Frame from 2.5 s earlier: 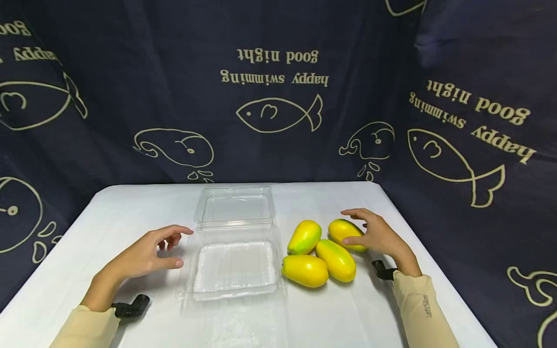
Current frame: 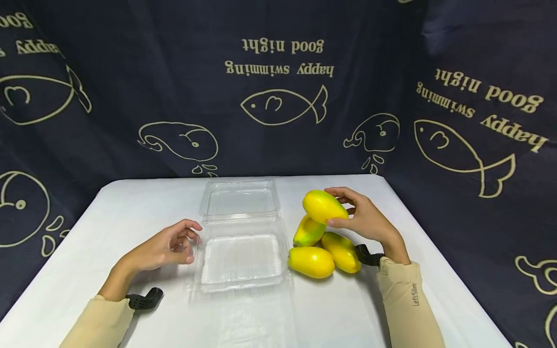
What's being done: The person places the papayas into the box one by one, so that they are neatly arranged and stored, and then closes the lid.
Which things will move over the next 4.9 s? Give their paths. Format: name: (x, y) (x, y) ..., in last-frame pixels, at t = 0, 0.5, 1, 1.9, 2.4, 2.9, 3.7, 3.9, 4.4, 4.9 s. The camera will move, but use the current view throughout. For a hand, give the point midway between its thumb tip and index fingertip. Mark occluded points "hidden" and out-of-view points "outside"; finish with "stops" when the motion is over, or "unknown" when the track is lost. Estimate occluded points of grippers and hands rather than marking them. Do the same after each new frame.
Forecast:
yellow-green papaya: (325, 209) (296, 210) (267, 224) (233, 256) (231, 259) (228, 266) stops
right hand: (328, 207) (299, 208) (266, 225) (228, 256) (226, 259) (223, 264) (226, 258) (231, 251) (260, 221) (303, 206)

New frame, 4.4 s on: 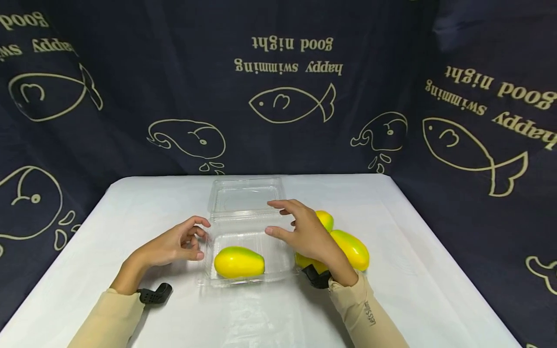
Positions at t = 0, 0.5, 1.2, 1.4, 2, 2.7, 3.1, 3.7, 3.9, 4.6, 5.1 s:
yellow-green papaya: (351, 250) (351, 250) (351, 250) (351, 250) (351, 250) (350, 249) (351, 248) (351, 233) (347, 231) (330, 224) (312, 221)
right hand: (268, 217) (311, 203) (345, 220) (348, 229) (348, 244) (345, 249) (345, 248) (346, 233) (343, 231) (325, 224) (309, 220)

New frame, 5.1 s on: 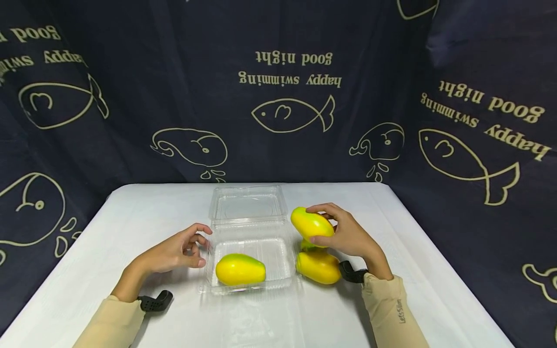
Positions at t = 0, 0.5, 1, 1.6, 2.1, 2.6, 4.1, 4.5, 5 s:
yellow-green papaya: (313, 226) (293, 220) (279, 218) (258, 222) (247, 229) (239, 238) (236, 240) stops
right hand: (309, 227) (289, 221) (275, 218) (255, 223) (244, 232) (235, 239) stops

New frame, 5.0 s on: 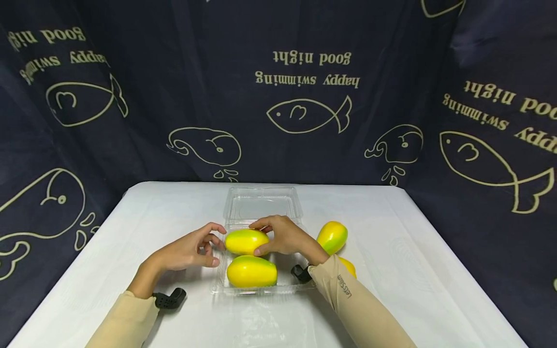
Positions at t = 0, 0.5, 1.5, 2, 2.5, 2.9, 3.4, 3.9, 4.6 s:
right hand: (251, 242) (255, 236) (280, 224) (296, 227) (313, 236) (324, 246) (329, 256) (327, 262) (328, 271)

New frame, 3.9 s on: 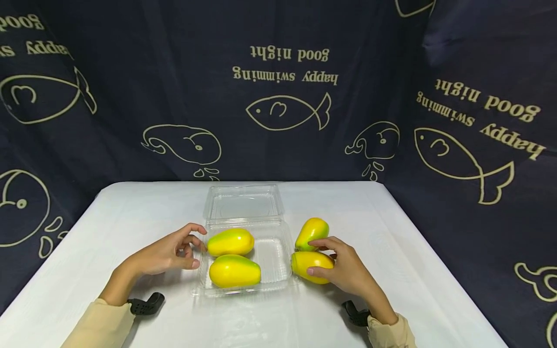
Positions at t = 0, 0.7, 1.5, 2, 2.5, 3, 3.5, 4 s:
yellow-green papaya: (313, 267) (315, 263) (318, 263) (322, 262) (324, 250) (316, 240) (309, 229) (300, 224)
right hand: (308, 259) (310, 267) (312, 268) (314, 268) (318, 253) (309, 242) (301, 232) (292, 225)

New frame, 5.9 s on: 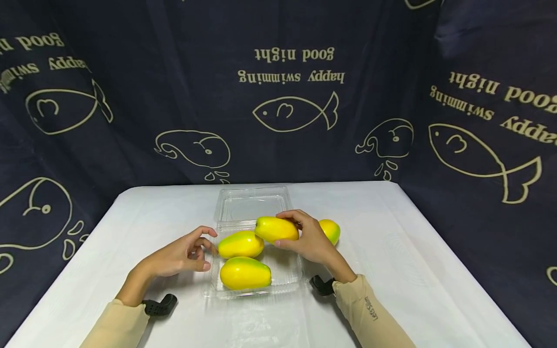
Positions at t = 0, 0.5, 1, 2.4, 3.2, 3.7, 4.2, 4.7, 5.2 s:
right hand: (275, 232) (274, 234) (274, 236) (274, 238) (281, 230) (306, 214) (323, 210) (321, 220) (319, 233)

